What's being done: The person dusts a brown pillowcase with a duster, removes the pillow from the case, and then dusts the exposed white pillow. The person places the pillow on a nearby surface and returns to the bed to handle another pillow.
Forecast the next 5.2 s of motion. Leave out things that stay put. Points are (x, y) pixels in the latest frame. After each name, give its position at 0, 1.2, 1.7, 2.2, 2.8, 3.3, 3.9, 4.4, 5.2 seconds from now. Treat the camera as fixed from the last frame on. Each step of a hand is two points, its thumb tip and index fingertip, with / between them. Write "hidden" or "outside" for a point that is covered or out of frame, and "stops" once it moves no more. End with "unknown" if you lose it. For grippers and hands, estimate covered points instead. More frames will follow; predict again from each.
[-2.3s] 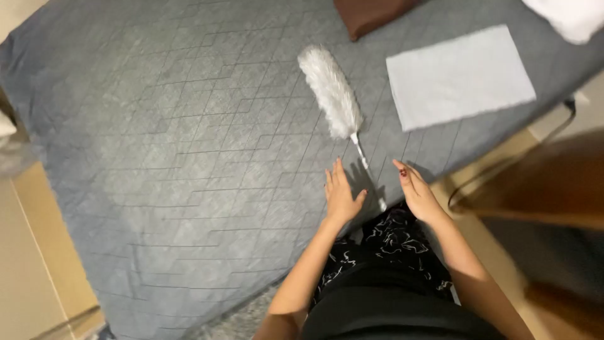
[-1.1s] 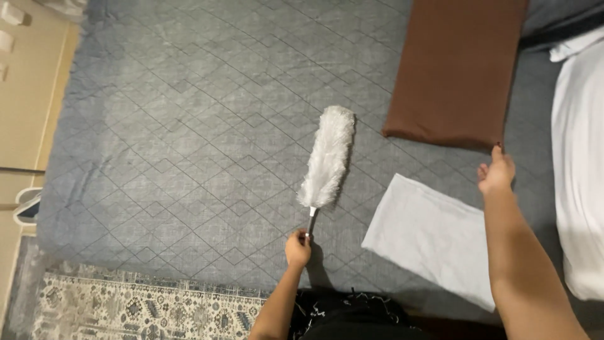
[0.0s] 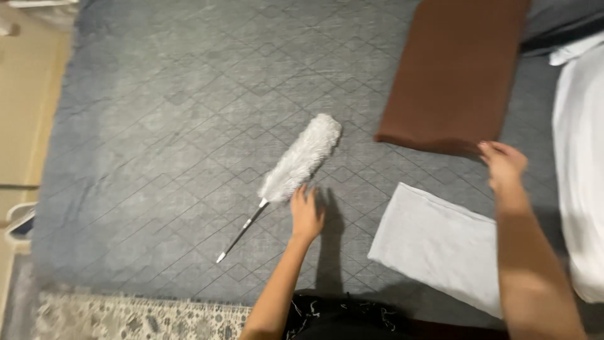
pillow in brown pillowcase: (453, 71) (358, 175) (298, 194) (299, 223) (297, 225) (283, 225) (290, 225) (291, 229) (309, 224)
left hand: (321, 209)/(313, 187) (359, 291)/(312, 251) (205, 291)/(189, 283) (189, 256)/(202, 251) (252, 238)/(232, 228) (335, 215)/(311, 201) (286, 193)/(283, 177) (284, 201)/(286, 177) (306, 247)/(294, 222)
right hand: (484, 144)/(488, 142) (362, 284)/(367, 274) (364, 228)/(366, 220) (364, 207)/(382, 194) (351, 234)/(360, 221) (318, 268)/(324, 247) (292, 333)/(284, 295) (308, 268)/(299, 260) (378, 228)/(382, 214)

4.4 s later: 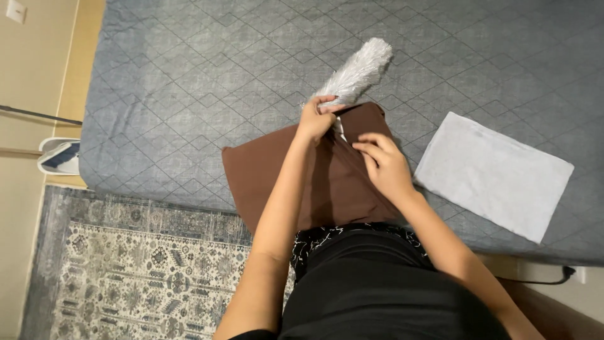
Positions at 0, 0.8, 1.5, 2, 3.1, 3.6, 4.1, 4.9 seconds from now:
white fluffy duster: (347, 82) (347, 82) (347, 82) (357, 73) (253, 91) (405, 101) (281, 185) (346, 149)
pillow in brown pillowcase: (319, 175) (330, 176) (346, 182) (347, 185) (339, 130) (325, 138) (340, 133) (344, 136)
left hand: (331, 118)/(335, 98) (344, 170)/(335, 146) (286, 183)/(267, 187) (292, 203)/(278, 210) (279, 175)/(281, 175) (282, 193)/(293, 194) (275, 210)/(291, 204) (291, 204)/(300, 199)
right hand: (364, 153)/(357, 144) (409, 163)/(413, 150) (371, 139)/(371, 125) (322, 134)/(338, 135) (326, 176)/(325, 178) (414, 160)/(417, 164) (362, 204)/(358, 198) (401, 200)/(408, 204)

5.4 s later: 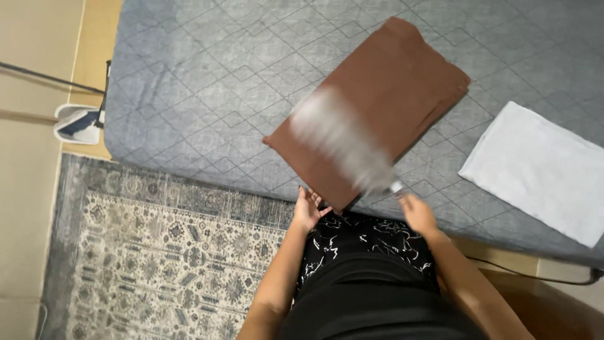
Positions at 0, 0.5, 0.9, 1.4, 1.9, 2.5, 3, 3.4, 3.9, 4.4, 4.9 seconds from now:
white fluffy duster: (349, 149) (455, 132) (426, 85) (373, 88) (364, 101) (331, 130) (470, 76) (489, 59) (528, 72) (319, 188) (326, 135)
pillow in brown pillowcase: (370, 111) (359, 120) (357, 120) (351, 120) (346, 120) (357, 108) (353, 107) (339, 73) (347, 105) (350, 107) (354, 106)
left hand: (301, 186)/(319, 183) (294, 183)/(315, 182) (291, 187)/(311, 183) (300, 192)/(315, 188) (293, 191)/(313, 185) (288, 190)/(310, 183) (290, 156)/(298, 150) (302, 105)/(289, 92) (304, 170)/(308, 136) (326, 194)/(333, 188) (318, 194)/(329, 191)
right hand: (398, 201)/(399, 199) (436, 200)/(430, 204) (428, 171)/(425, 165) (395, 151)/(393, 150) (408, 156)/(405, 157) (397, 172)/(395, 170) (467, 150)/(462, 149) (467, 141)/(459, 136) (482, 153)/(473, 151) (390, 205)/(386, 200) (392, 176)/(388, 170)

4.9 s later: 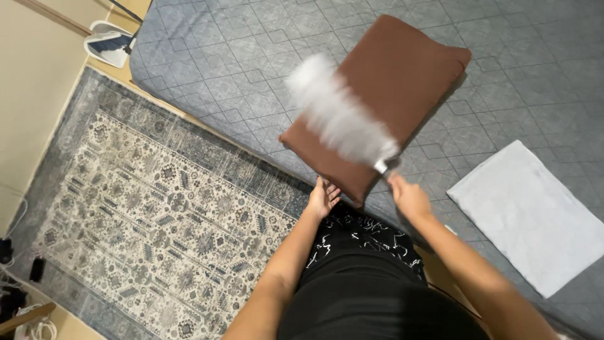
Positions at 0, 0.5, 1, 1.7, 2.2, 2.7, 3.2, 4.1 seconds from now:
white fluffy duster: (346, 120) (417, 86) (447, 84) (421, 78) (418, 63) (356, 150) (318, 182) (478, 97)
pillow in brown pillowcase: (382, 104) (370, 119) (363, 123) (358, 120) (359, 121) (369, 112) (364, 113) (365, 105)
left hand: (319, 176)/(330, 178) (321, 180)/(332, 184) (312, 180)/(325, 189) (308, 180)/(326, 183) (312, 183)/(330, 196) (313, 184)/(327, 188) (309, 182)/(321, 186) (311, 152)/(325, 160)
right hand: (394, 179)/(393, 173) (414, 155)/(411, 161) (446, 149)/(445, 152) (425, 147)/(425, 150) (436, 126)/(434, 128) (430, 187)/(432, 188) (392, 211)/(395, 211) (459, 169)/(453, 173)

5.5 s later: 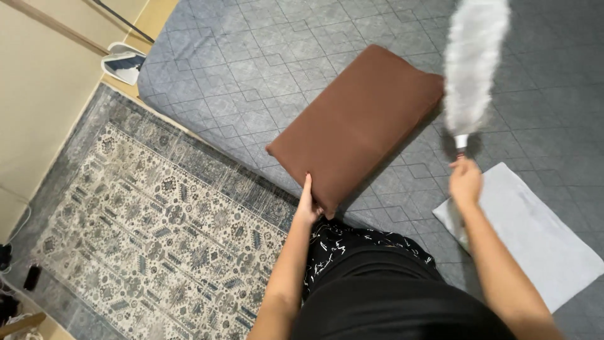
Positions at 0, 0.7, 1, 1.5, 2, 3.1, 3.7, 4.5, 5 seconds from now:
white fluffy duster: (472, 74) (431, 96) (317, 172) (303, 179) (449, 96) (359, 130) (417, 74) (317, 125) (331, 104)
pillow in brown pillowcase: (356, 127) (359, 117) (359, 117) (359, 117) (352, 119) (380, 113) (358, 119) (402, 101) (382, 102)
left hand: (307, 176)/(322, 181) (311, 204)/(330, 201) (310, 208)/(329, 205) (306, 207)/(327, 200) (300, 185)/(309, 188) (314, 165)/(326, 169) (321, 169)/(316, 160) (324, 172)/(312, 146) (320, 163)/(310, 144)
right hand: (459, 160)/(453, 165) (418, 161)/(416, 173) (379, 200)/(386, 206) (363, 211)/(370, 216) (451, 165)/(451, 174) (415, 198)/(413, 194) (422, 166)/(417, 161) (404, 201)/(399, 194) (386, 183)/(382, 176)

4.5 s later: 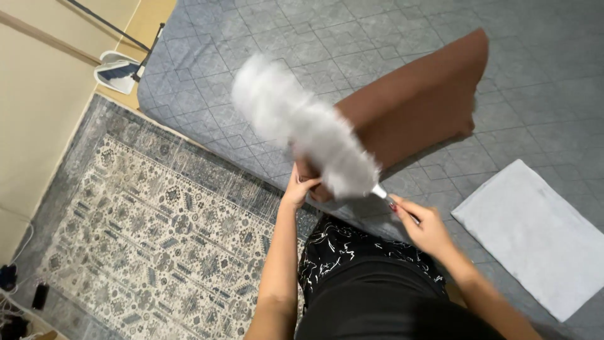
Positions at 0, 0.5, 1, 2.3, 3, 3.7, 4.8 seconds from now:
white fluffy duster: (311, 132) (324, 110) (446, 100) (389, 106) (319, 152) (339, 152) (345, 140)
pillow in brown pillowcase: (401, 113) (379, 113) (358, 128) (351, 129) (362, 117) (376, 117) (379, 119)
left hand: (321, 179)/(308, 152) (317, 170)/(305, 150) (309, 169)/(319, 167) (293, 174)/(311, 174) (297, 179)/(310, 176) (313, 180)/(326, 178) (307, 182)/(327, 183)
right hand: (405, 206)/(399, 199) (386, 188)/(382, 181) (432, 173)/(433, 165) (408, 190)/(407, 187) (381, 200)/(380, 199) (397, 208)/(393, 193) (400, 198)/(400, 196)

